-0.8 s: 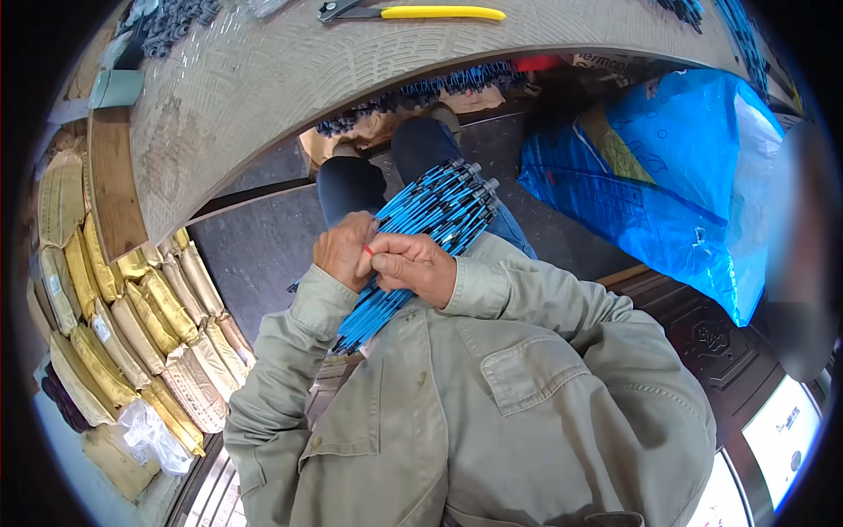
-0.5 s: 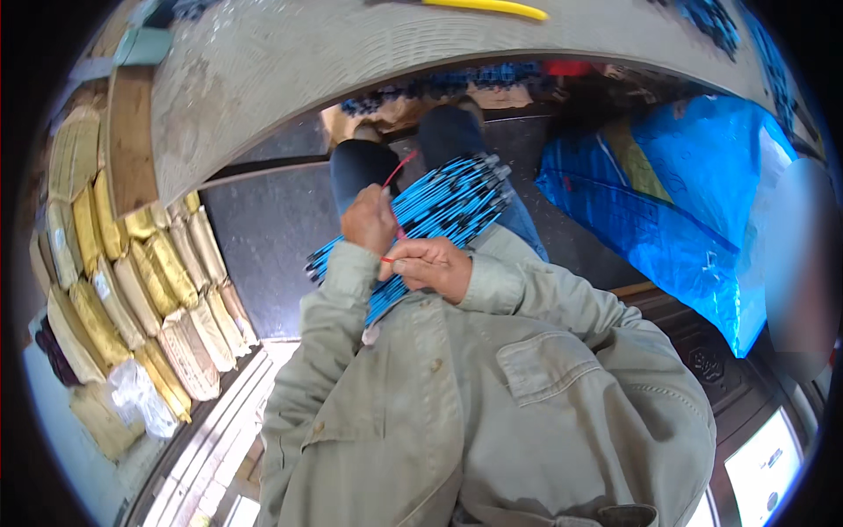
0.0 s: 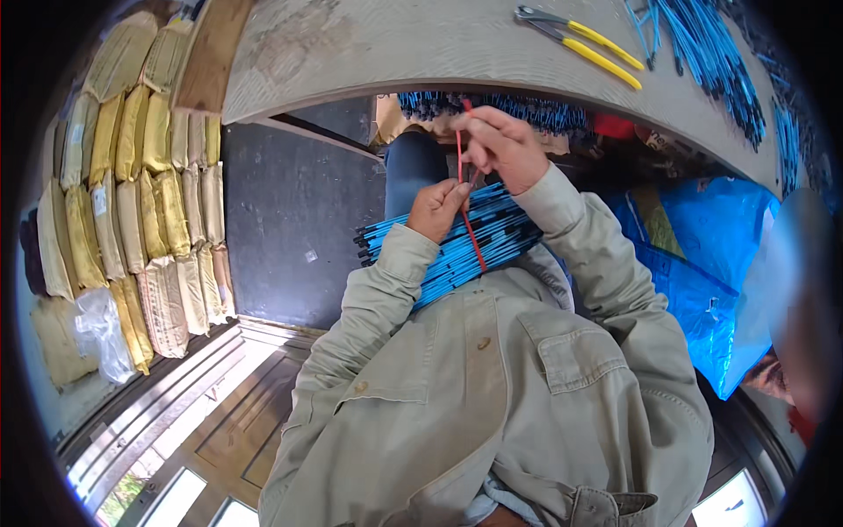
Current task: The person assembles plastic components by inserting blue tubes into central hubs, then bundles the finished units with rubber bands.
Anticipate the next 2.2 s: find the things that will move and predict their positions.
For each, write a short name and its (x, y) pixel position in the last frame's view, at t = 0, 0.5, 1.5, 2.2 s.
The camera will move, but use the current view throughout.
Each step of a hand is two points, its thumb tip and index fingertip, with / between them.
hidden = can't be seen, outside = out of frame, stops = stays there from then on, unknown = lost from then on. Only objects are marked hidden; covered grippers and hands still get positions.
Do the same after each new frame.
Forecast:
bundle of blue plastic tubes: (454, 245) (455, 239) (460, 226) (464, 219)
red tying band: (464, 204) (470, 192) (458, 191) (452, 190)
left hand: (464, 186)/(462, 206) (473, 176)/(473, 193) (462, 182)/(467, 199) (450, 166)/(455, 185)
right hand: (477, 129)/(459, 129) (482, 202)/(483, 194) (478, 223)/(484, 227) (451, 244)/(447, 256)

